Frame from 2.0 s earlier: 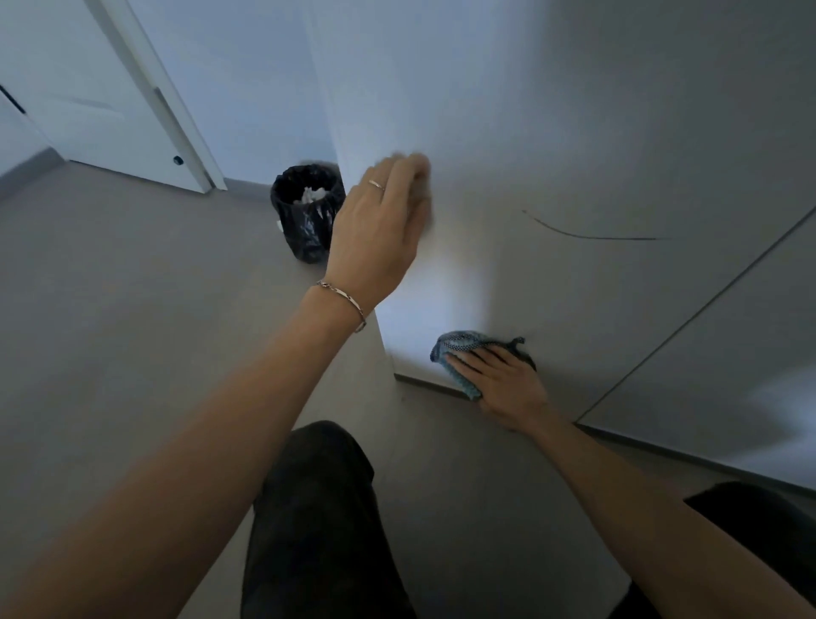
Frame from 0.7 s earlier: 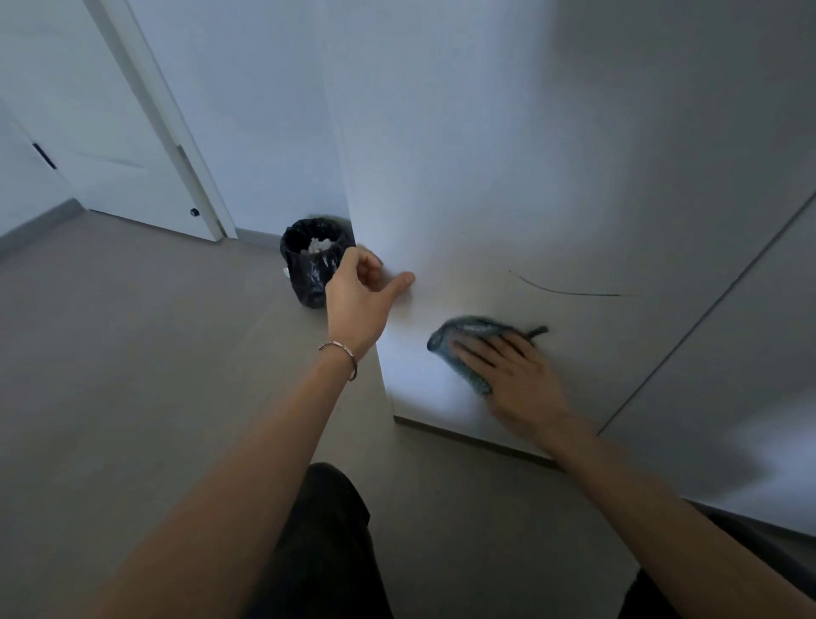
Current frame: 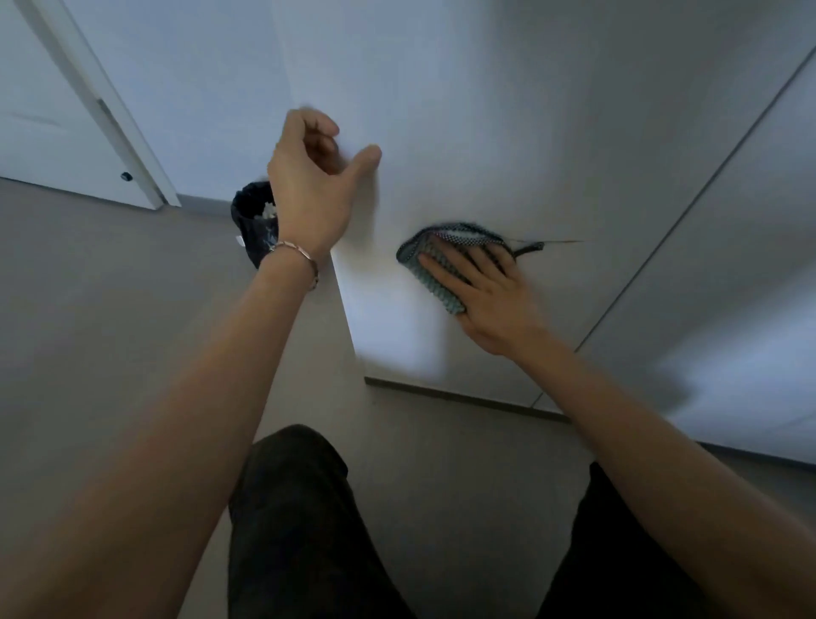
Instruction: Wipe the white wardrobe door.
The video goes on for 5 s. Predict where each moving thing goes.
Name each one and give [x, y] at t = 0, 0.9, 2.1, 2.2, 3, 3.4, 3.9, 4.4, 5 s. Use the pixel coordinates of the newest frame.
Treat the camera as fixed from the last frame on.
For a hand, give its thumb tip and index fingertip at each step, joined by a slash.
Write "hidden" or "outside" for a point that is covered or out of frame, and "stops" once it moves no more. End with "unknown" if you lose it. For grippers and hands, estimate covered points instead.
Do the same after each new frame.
teal cleaning cloth with dark trim and loop: [451, 258] [451, 336] [531, 300] [533, 264] outside outside outside outside outside
left hand: [377, 151]/[336, 139] [395, 262]/[373, 268] [391, 232]/[308, 203] [398, 224]/[309, 189] outside outside outside outside outside
right hand: [457, 290]/[430, 249] [433, 337]/[467, 326] [515, 291]/[520, 295] [495, 266]/[544, 260] outside outside outside outside outside

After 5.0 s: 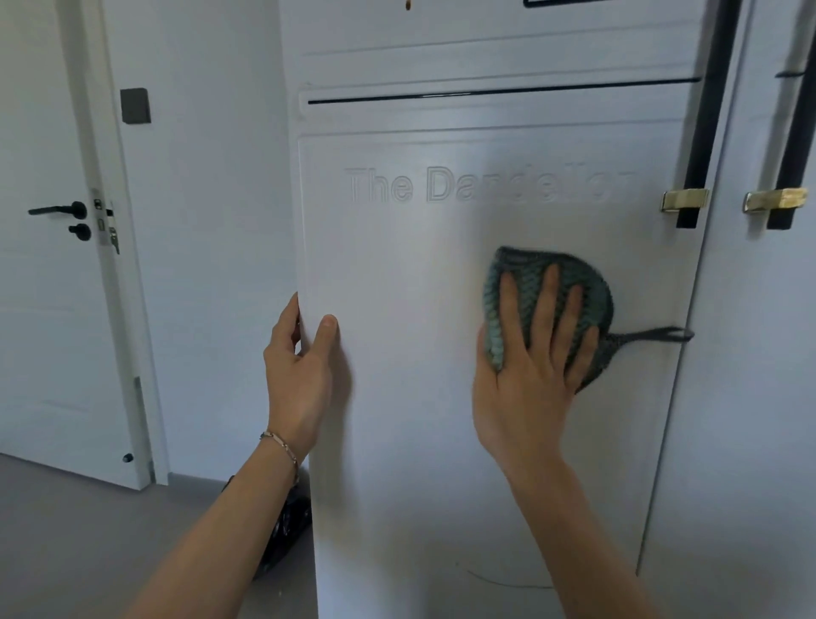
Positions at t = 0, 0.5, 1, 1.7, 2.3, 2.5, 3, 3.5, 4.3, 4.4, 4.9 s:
teal cleaning cloth with dark trim and loop: [548, 314] [453, 435] [482, 428] [463, 331] [403, 216] [409, 178] [472, 11] [398, 26] outside outside outside
left hand: [327, 320]/[319, 289] [327, 319]/[324, 291] [328, 324]/[320, 297] [340, 303]/[323, 293] [347, 276]/[333, 263] [358, 195]/[353, 190] outside outside outside outside outside
right hand: [494, 331]/[517, 273] [443, 479]/[416, 420] [441, 452]/[452, 396] [431, 375]/[423, 305] [400, 240]/[403, 203] [424, 176]/[436, 155] [516, 0]/[487, 5] outside/[407, 56] outside outside outside

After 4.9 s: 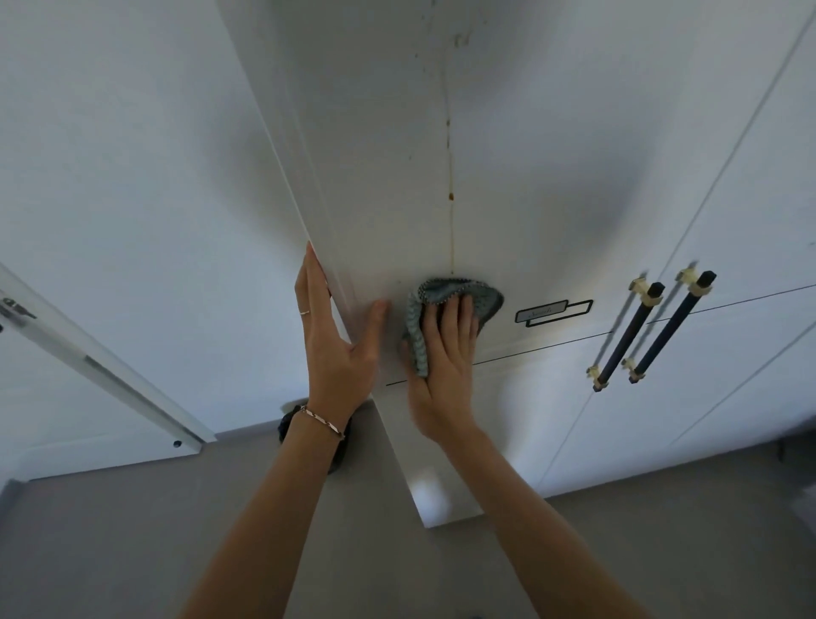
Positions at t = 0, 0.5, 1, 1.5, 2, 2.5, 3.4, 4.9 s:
teal cleaning cloth with dark trim and loop: [450, 313] [450, 299] [439, 375] [474, 366] [513, 309] [440, 268] [485, 110] outside
left hand: [380, 298]/[310, 250] [381, 299]/[312, 248] [377, 299]/[309, 250] [462, 332]/[454, 337] [369, 263]/[350, 251] [335, 223]/[275, 162] [344, 205]/[285, 165] [314, 128]/[226, 51]
right hand: [413, 340]/[435, 292] [429, 321]/[429, 287] [446, 339]/[444, 351] [458, 305]/[443, 324] [507, 290]/[520, 283] [415, 308]/[425, 250] [443, 173]/[469, 88] [383, 35]/outside

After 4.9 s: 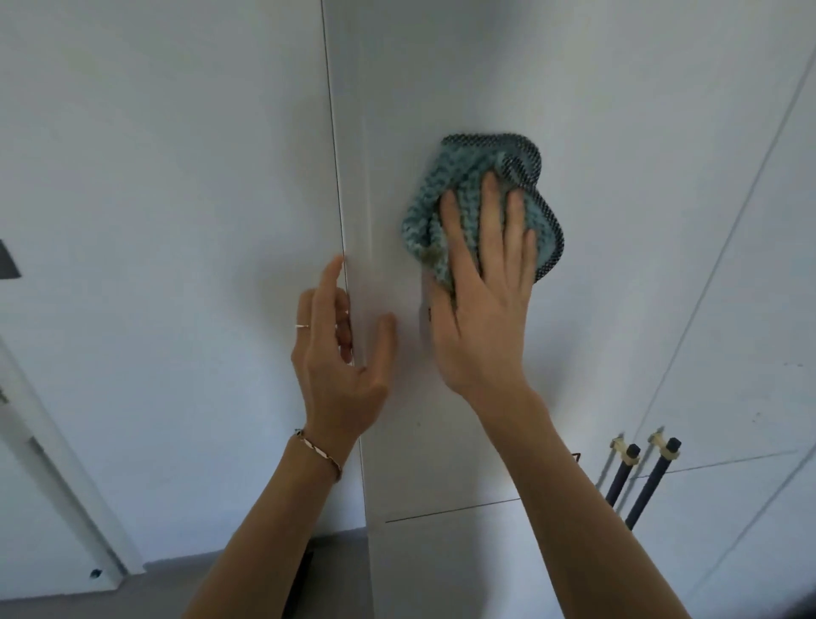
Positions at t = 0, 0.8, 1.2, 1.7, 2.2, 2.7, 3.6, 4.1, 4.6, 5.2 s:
teal cleaning cloth with dark trim and loop: [482, 211] [475, 274] [546, 86] [563, 226] [506, 214] [454, 436] [456, 429] [473, 365] [465, 317] [483, 332]
left hand: [383, 311]/[334, 260] [381, 290]/[337, 243] [384, 289]/[338, 239] [383, 292]/[341, 243] [383, 292]/[340, 243] [384, 293]/[337, 245] [378, 314]/[326, 277] [383, 361]/[340, 327] [360, 313]/[343, 282] [355, 315]/[338, 277]
right hand: [441, 265]/[456, 194] [452, 324]/[445, 258] [490, 148]/[522, 66] [518, 264]/[550, 199] [456, 264]/[481, 192] [430, 460]/[432, 415] [430, 455]/[435, 409] [439, 395]/[447, 347] [434, 359]/[441, 304] [455, 374]/[457, 317]

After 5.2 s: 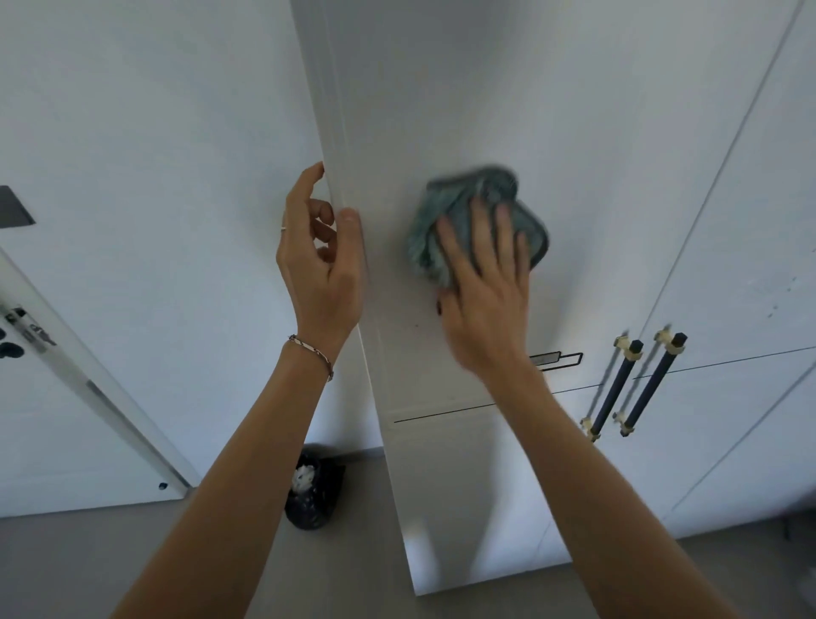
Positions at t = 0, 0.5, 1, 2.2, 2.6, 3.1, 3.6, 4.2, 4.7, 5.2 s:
teal cleaning cloth with dark trim and loop: [476, 226] [444, 332] outside outside outside outside [650, 104] [543, 260] [479, 251] [407, 354]
left hand: [340, 212]/[319, 173] [344, 211]/[321, 175] [341, 127]/[310, 85] [319, 6]/outside [317, 10]/outside [305, 12]/outside [323, 81]/outside [349, 224]/[311, 182] [346, 228]/[308, 189] [352, 227]/[316, 182]
right hand: [449, 273]/[448, 211] [426, 360]/[417, 317] [437, 59]/outside outside outside [425, 47]/outside [584, 143]/[652, 69] [507, 288]/[527, 237] [438, 283]/[464, 230] [397, 373]/[388, 333]

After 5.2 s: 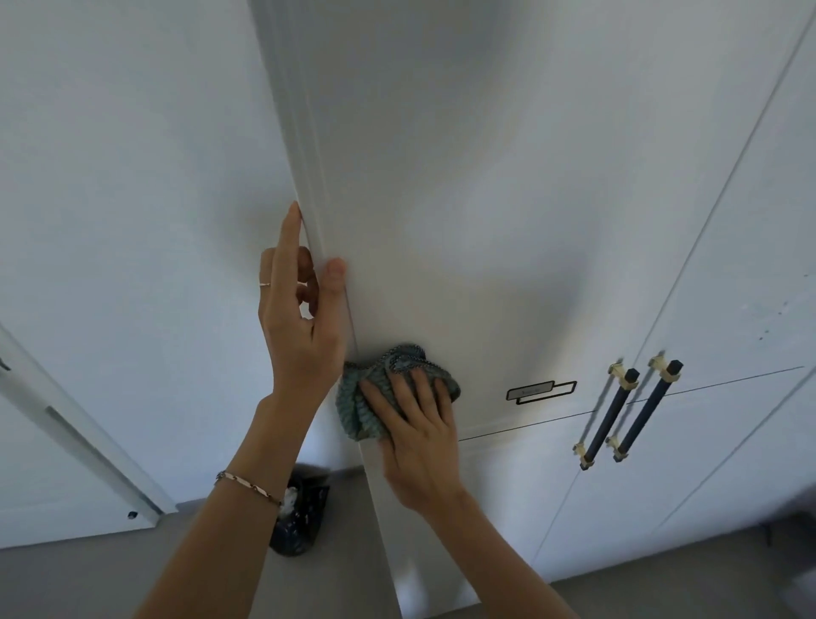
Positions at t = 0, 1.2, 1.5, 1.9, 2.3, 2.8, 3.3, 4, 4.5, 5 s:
teal cleaning cloth with dark trim and loop: [393, 389] [513, 238] [677, 270] outside outside outside outside outside outside outside
left hand: [330, 258]/[289, 210] [445, 266]/[457, 241] [668, 280]/[651, 234] [778, 307]/outside outside outside [786, 229]/[796, 216] [756, 223]/[770, 192] [764, 221]/[776, 199] [761, 222]/[781, 199]
right hand: [381, 410]/[371, 367] [519, 273]/[532, 223] [694, 262]/[667, 255] outside outside outside/[803, 327] outside [785, 301]/outside [784, 312]/outside outside

